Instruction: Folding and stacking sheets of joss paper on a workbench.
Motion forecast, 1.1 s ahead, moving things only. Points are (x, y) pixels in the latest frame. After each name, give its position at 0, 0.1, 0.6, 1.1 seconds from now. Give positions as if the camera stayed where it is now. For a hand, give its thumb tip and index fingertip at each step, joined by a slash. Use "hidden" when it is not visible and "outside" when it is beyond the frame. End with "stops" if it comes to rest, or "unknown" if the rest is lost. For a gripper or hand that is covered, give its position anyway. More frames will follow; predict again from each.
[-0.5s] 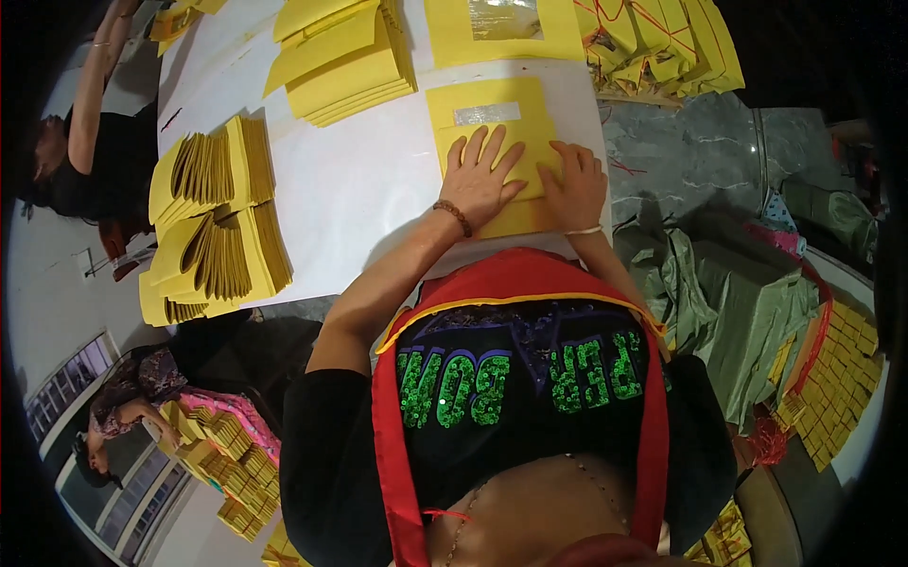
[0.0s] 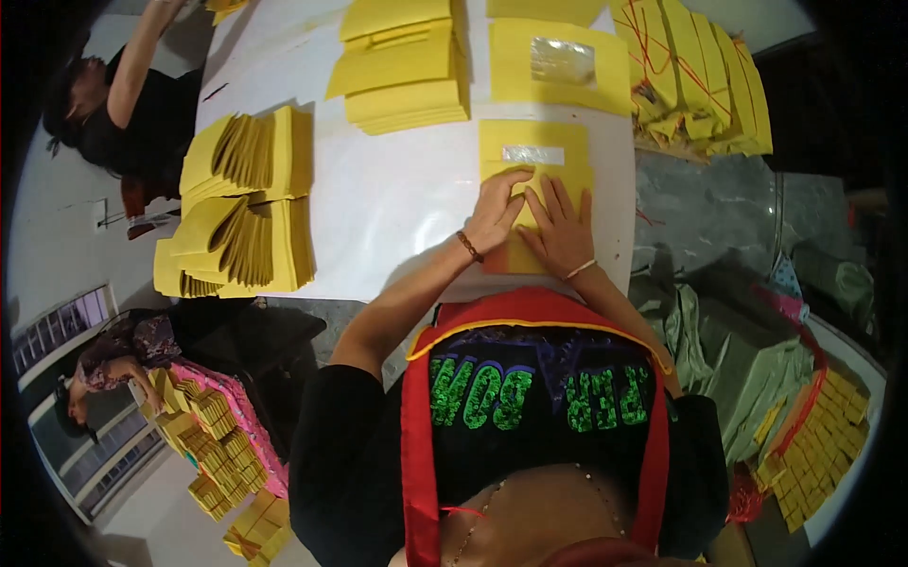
folded yellow joss paper sheet: (538, 220) (539, 221) (542, 215) (518, 226)
left hand: (524, 204)/(527, 176) (528, 208)/(532, 177) (533, 236)/(547, 196) (512, 223)/(532, 194)
right hand: (523, 229)/(531, 190) (525, 234)/(532, 194) (554, 217)/(563, 168) (535, 128)/(525, 107)

